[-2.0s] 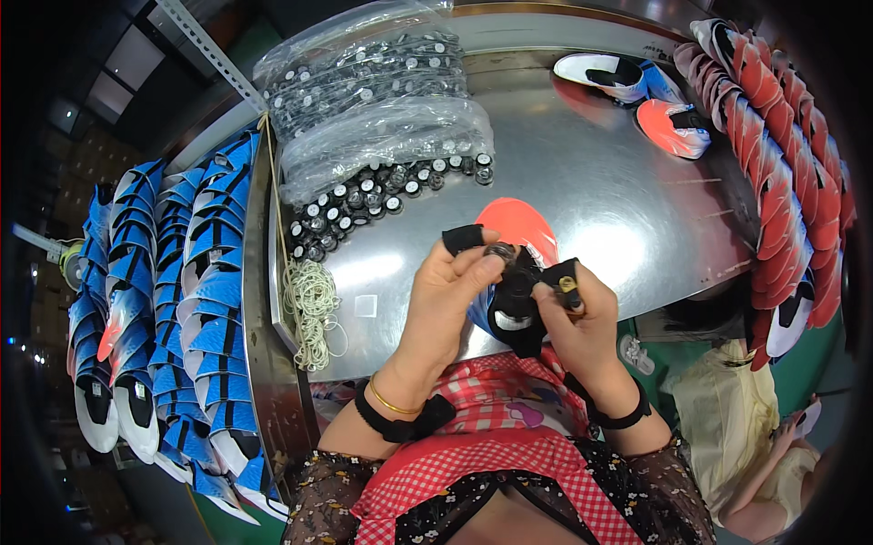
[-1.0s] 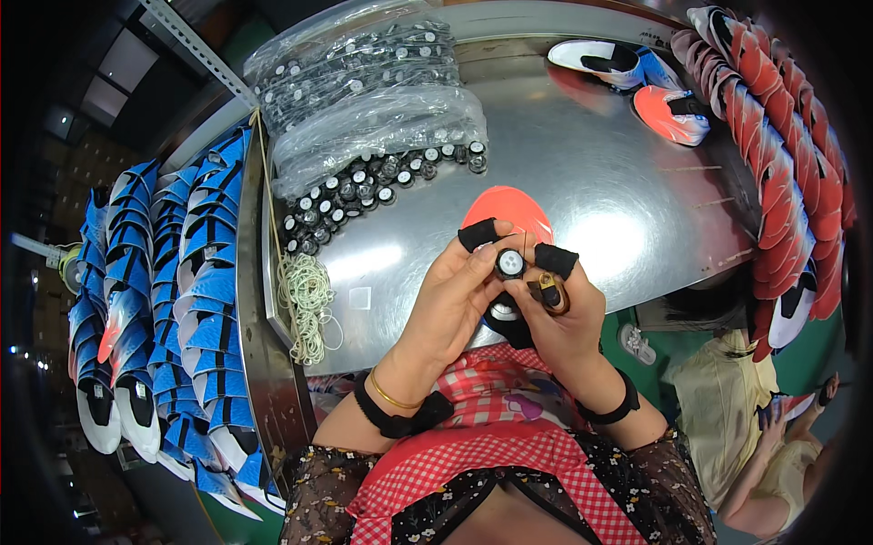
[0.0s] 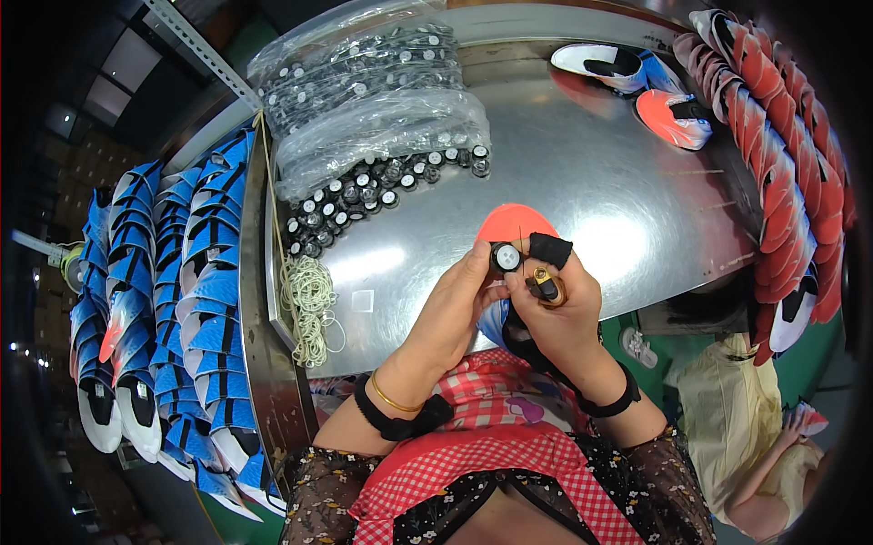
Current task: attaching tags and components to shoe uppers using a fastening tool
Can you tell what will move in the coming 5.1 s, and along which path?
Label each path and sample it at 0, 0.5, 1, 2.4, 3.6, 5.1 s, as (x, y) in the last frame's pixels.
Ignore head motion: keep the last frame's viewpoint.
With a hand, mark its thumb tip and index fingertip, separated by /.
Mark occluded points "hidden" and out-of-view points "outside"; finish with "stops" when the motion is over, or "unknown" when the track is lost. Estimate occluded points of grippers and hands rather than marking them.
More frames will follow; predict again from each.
coral and blue shoe upper: (513, 275) (512, 277) (513, 276) (513, 272) (512, 244) (516, 268)
small yellow-handled pliers: (546, 285) (544, 283) (542, 284) (543, 289) (538, 294) (574, 284)
left hand: (494, 253)/(509, 234) (484, 248)/(506, 236) (490, 257)/(504, 232) (494, 256)/(497, 246) (494, 264)/(483, 228) (495, 256)/(495, 228)
right hand: (506, 282)/(522, 247) (507, 281)/(520, 245) (508, 277)/(523, 247) (517, 287)/(534, 287) (533, 304)/(546, 294) (545, 282)/(552, 278)

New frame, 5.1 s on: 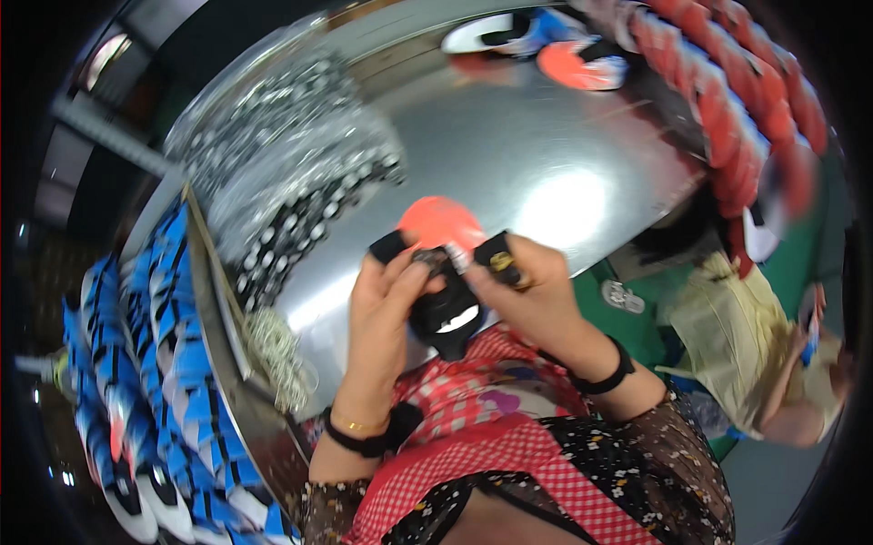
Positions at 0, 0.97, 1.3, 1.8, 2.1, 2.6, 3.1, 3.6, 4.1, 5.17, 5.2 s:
round black lacing dial: (428, 262) (423, 264) (426, 263) (449, 274) hidden hidden hidden hidden hidden hidden hidden
small yellow-handled pliers: (505, 267) (505, 270) (498, 277) (507, 275) (488, 261) (511, 228) (525, 257) (508, 247) (491, 266) (489, 252) (493, 239)
left hand: (416, 265)/(413, 237) (432, 274)/(423, 237) (423, 267)/(408, 232) (443, 281)/(418, 238) (458, 291)/(429, 244) (465, 276)/(439, 239) (460, 257)/(461, 255) (442, 254)/(443, 249) (458, 262)/(455, 271) (454, 271)/(454, 273) (454, 273)/(457, 275)
right hand: (473, 274)/(480, 268) (467, 275)/(471, 268) (467, 273)/(478, 273) (461, 278)/(475, 272) (459, 263)/(466, 257) (465, 229)/(473, 230) (482, 252)/(491, 237) (473, 259)/(482, 243) (501, 263)/(502, 250) (503, 249)/(497, 234) (506, 239)/(502, 228)

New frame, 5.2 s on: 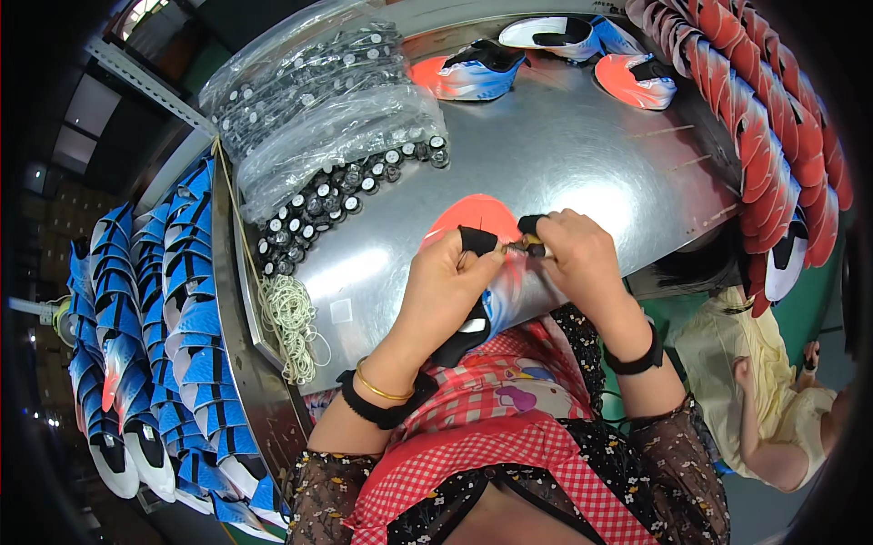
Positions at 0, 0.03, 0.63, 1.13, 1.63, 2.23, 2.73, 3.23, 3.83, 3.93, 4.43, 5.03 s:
coral and blue shoe upper: (480, 272) (474, 272) (451, 254) (470, 274) (469, 278) (465, 274) (460, 276) (456, 277) stops
small yellow-handled pliers: (529, 247) (535, 234) (517, 265) (550, 261) (553, 237) (528, 258) (527, 247) (534, 239) (533, 229) (526, 232) (530, 235) (526, 243)
left hand: (494, 260)/(493, 262) (494, 261)/(495, 265) (484, 252)/(474, 255) (483, 241)/(483, 243) (485, 243)/(490, 240) (491, 248)/(489, 254) (492, 252)/(486, 260) (494, 258)/(494, 262) (488, 247)/(501, 270) (490, 249)/(504, 272) (499, 249)/(514, 264) (498, 261)/(508, 290)
right hand: (543, 246)/(541, 230) (548, 237)/(546, 225) (487, 255)/(494, 243) (538, 233)/(544, 224) (509, 249)/(510, 243) (531, 258)/(528, 245) (526, 254)/(535, 242) (542, 242)/(545, 233) (546, 231)/(539, 217) (539, 233)/(533, 218) (538, 236)/(533, 220) (525, 249)/(533, 238)

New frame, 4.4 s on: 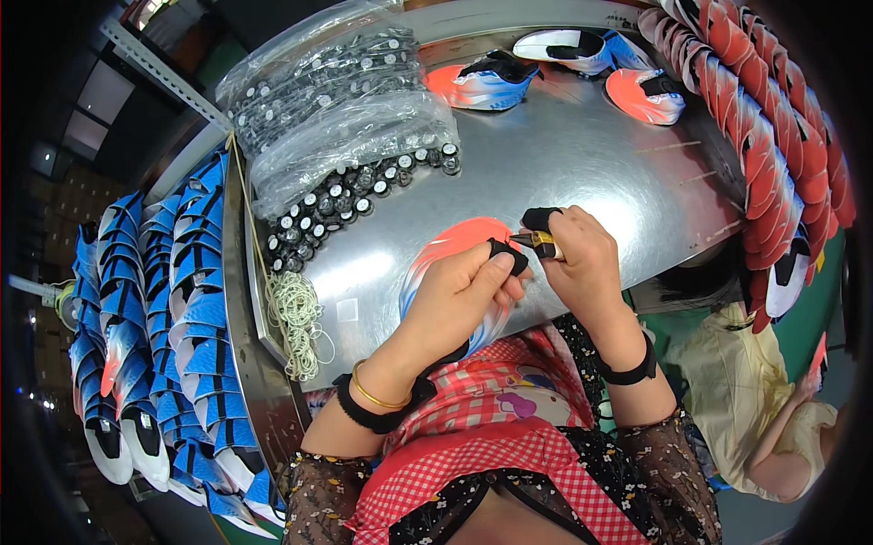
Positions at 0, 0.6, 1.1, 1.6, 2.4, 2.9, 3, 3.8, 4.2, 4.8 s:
coral and blue shoe upper: (461, 286) (461, 286) (460, 287) (465, 298) (466, 296) (484, 274) (482, 276) (485, 257) (476, 270) (471, 274)
round black lacing dial: hidden hidden hidden (449, 333) (449, 333) (472, 291) (471, 282) (458, 217) (465, 254) (521, 231)
small yellow-handled pliers: (537, 243) (533, 251) (528, 255) (522, 280) (517, 278) (531, 265) (531, 266) (467, 295) (511, 266) (554, 244)
left hand: (507, 255)/(520, 271) (505, 266)/(514, 295) (502, 270)/(512, 296) (487, 277)/(488, 312) (488, 278)/(489, 313) (487, 308)/(486, 266) (480, 322)/(480, 278) (456, 222)/(463, 218) (457, 249)/(459, 241) (469, 325)/(454, 284)
right hand: (545, 244)/(541, 228) (532, 256)/(540, 246) (522, 257)/(533, 249) (531, 254)/(501, 277) (528, 258)/(505, 282) (492, 285)/(487, 281) (495, 279)/(491, 276) (440, 306)/(459, 306) (484, 272)/(483, 244) (520, 246)/(521, 228)

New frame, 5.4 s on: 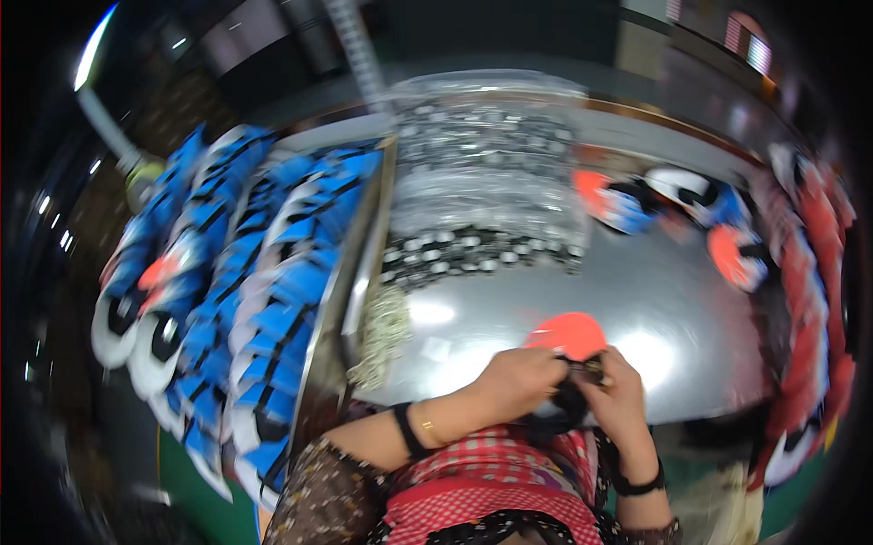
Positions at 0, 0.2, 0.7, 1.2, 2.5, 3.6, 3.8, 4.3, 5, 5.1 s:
coral and blue shoe upper: (562, 365) (572, 363) (568, 352) (551, 311) (592, 237) (330, 132) (334, 131) (341, 131) stops
small yellow-handled pliers: (596, 373) (619, 371) (609, 359) (613, 337) (654, 298) (644, 362) (642, 362) (627, 359) (614, 369) (613, 364)
left hand: (550, 387)/(551, 373) (571, 357)/(569, 346) (570, 339)/(574, 328) (555, 327)/(554, 318) (577, 283)/(587, 248) (358, 130)/(351, 133) (349, 126)/(343, 127) (328, 39)/(341, 38) (575, 122)/(574, 97) (505, 174)/(525, 146)
right hand: (577, 377)/(587, 364) (590, 379)/(602, 356) (597, 358)/(598, 333) (592, 344)/(594, 318) (631, 294)/(627, 282) (631, 352)/(632, 348) (630, 353)/(629, 349) (611, 353)/(611, 346) (597, 365)/(596, 354) (596, 361)/(594, 354)

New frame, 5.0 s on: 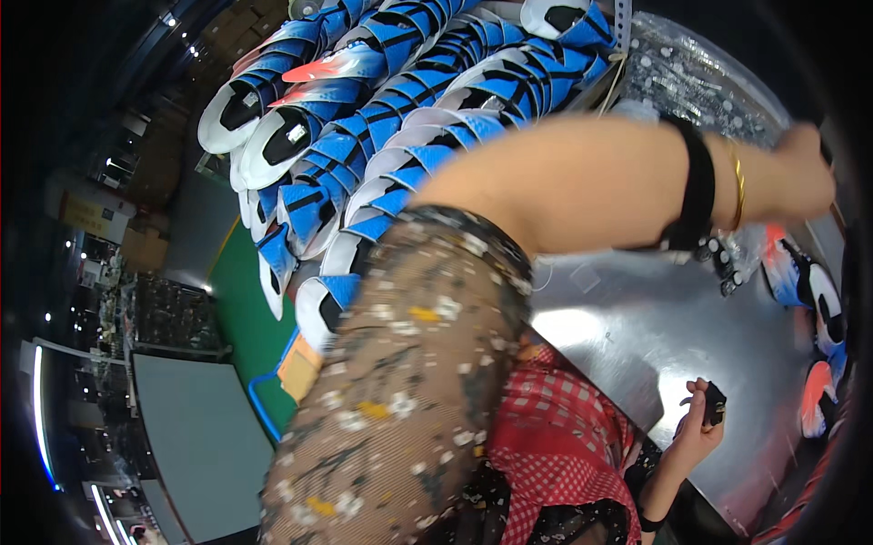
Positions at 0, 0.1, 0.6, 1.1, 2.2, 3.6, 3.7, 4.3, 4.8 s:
small yellow-handled pliers: (707, 405) (707, 399) (713, 388) (711, 382) (700, 349) (734, 419) (689, 440) (739, 382) (647, 380)
coral and blue shoe upper: (782, 267) (782, 267) hidden hidden hidden (735, 328) (711, 351) (674, 343) (676, 330)
left hand: (817, 178)/(822, 158) (758, 171)/(780, 162) outside unknown
right hand: (700, 390)/(703, 380) (699, 385)/(699, 377) (702, 378)/(703, 365) (702, 373)/(702, 361) (692, 340)/(691, 329) (727, 406)/(732, 413) (679, 430)/(686, 430) (726, 374)/(714, 361) (663, 381)/(669, 372)

